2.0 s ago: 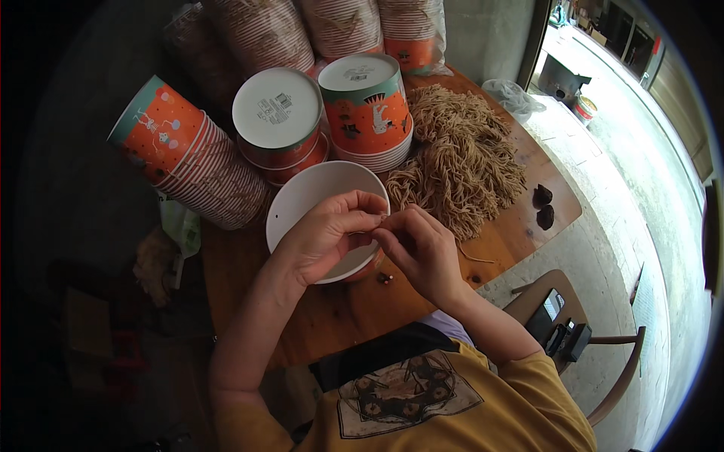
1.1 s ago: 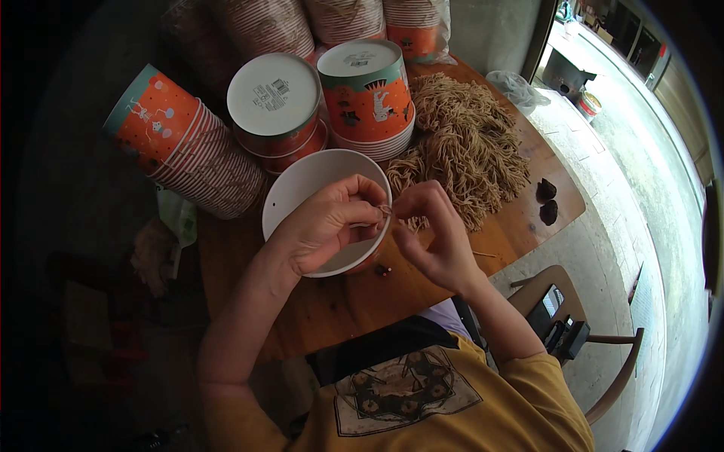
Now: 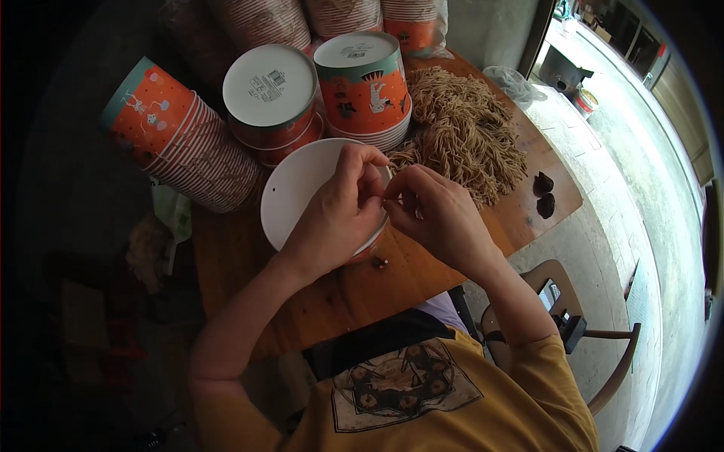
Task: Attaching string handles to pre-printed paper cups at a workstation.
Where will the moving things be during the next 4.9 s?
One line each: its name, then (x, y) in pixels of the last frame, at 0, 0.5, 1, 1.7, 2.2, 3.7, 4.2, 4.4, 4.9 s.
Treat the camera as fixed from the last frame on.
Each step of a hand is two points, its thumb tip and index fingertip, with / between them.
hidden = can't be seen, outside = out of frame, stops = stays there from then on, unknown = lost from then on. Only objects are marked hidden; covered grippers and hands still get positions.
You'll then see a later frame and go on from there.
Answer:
tan twine string: (386, 200) (389, 205) (387, 201) (386, 204) (386, 204) (388, 205) (388, 207) (391, 213) (391, 216)
left hand: (379, 199)/(380, 164) (368, 201)/(376, 173) (380, 205)/(375, 195) (376, 200)/(376, 173) (379, 199)/(381, 172) (383, 197)/(373, 178) (384, 198)/(376, 183) (388, 201)/(381, 183) (384, 207)/(382, 186)
right hand: (392, 206)/(400, 195) (394, 206)/(396, 198) (393, 210)/(397, 202) (393, 206)/(396, 202) (391, 206)/(397, 198) (395, 207)/(396, 202) (397, 211)/(399, 198) (397, 223)/(399, 216) (399, 222)/(405, 212)

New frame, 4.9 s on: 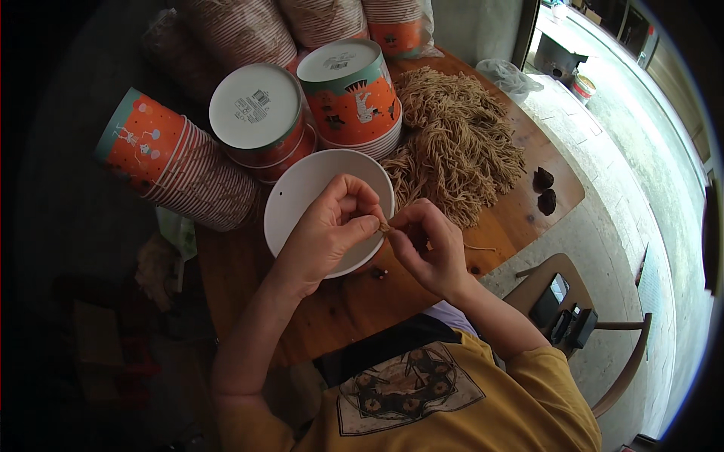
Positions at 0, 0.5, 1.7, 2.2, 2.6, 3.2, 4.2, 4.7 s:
tan twine string: (385, 227) (386, 228) (390, 232) (396, 230) (390, 227) (391, 225) (399, 221) (399, 220)
right hand: (394, 232)/(399, 222) (397, 233)/(397, 223) (397, 239)/(407, 228) (404, 232)/(410, 225) (392, 231)/(402, 222) (396, 233)/(403, 227) (413, 207)/(403, 217) (423, 201)/(414, 210)

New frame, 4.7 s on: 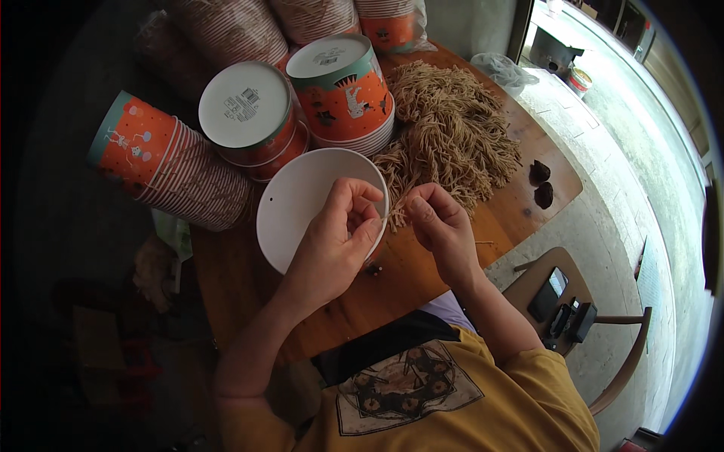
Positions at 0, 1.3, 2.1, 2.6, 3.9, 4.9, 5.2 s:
orange printed paper cup with white interior: (321, 211) (304, 214) (291, 215) (292, 203) (297, 199) (245, 243) (252, 234)
tan twine string: (391, 217) (388, 227) (365, 235) (340, 222) (334, 231) (288, 226) (294, 224)
left hand: (378, 223)/(377, 198) (367, 230)/(361, 219) (342, 244)/(346, 216) (338, 245)/(331, 227) (337, 246)/(335, 223) (196, 234)/(202, 217) (336, 268)/(340, 235)
right hand: (415, 197)/(406, 206) (412, 235)/(418, 231) (384, 234)/(390, 233) (348, 214)/(347, 222) (345, 241)/(344, 234) (439, 202)/(406, 207) (366, 233)/(349, 226)

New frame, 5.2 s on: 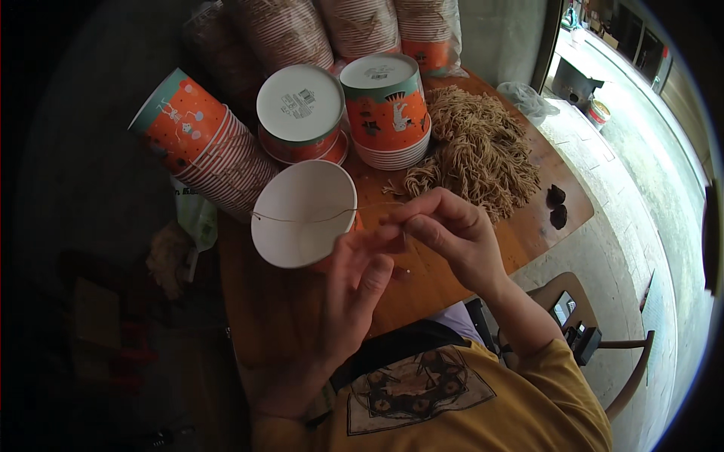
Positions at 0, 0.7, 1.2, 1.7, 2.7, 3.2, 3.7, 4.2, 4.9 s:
orange printed paper cup with white interior: (308, 215) (324, 215) (331, 219) (318, 216) (315, 216) (323, 210) (323, 210) stops
tan twine string: (348, 210) (330, 235) (343, 228) (356, 206) (356, 206) (352, 194) (351, 192) (351, 193) (355, 199)
left hand: (383, 254)/(385, 227) (385, 275)/(384, 270) (366, 243)/(359, 243) (331, 249)/(327, 239) (347, 251)/(345, 229) (339, 237)/(343, 214) (342, 239)/(348, 215) (353, 239)/(356, 218) (357, 228)/(359, 228)
right hand: (413, 224)/(396, 218) (397, 272)/(383, 254) (390, 242)/(396, 234) (433, 176)/(423, 180) (394, 228)/(395, 229) (376, 233)/(382, 231) (364, 230)/(375, 226) (365, 231)/(375, 228) (373, 239)/(382, 232)

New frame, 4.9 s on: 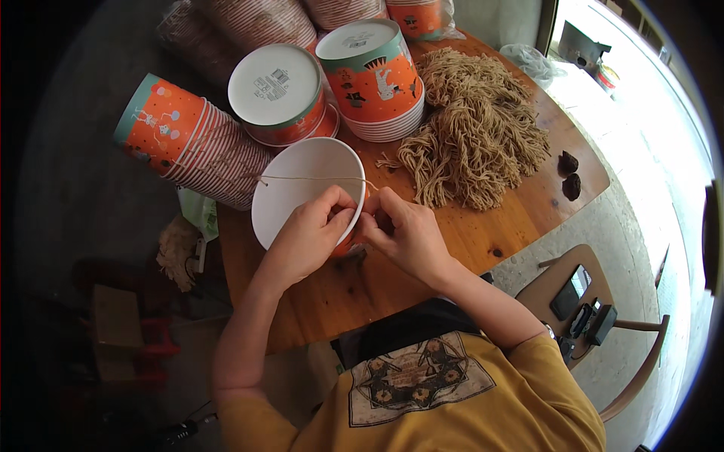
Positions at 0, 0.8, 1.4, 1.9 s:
tan twine string: (342, 179) (298, 191) (294, 199) (289, 199)
left hand: (347, 210)/(350, 209) (356, 176)/(364, 177) (360, 186)/(368, 186) (361, 188)/(370, 186)
right hand: (365, 220)/(373, 212) (354, 172)/(342, 164) (378, 199)/(382, 185) (367, 211)/(372, 204)

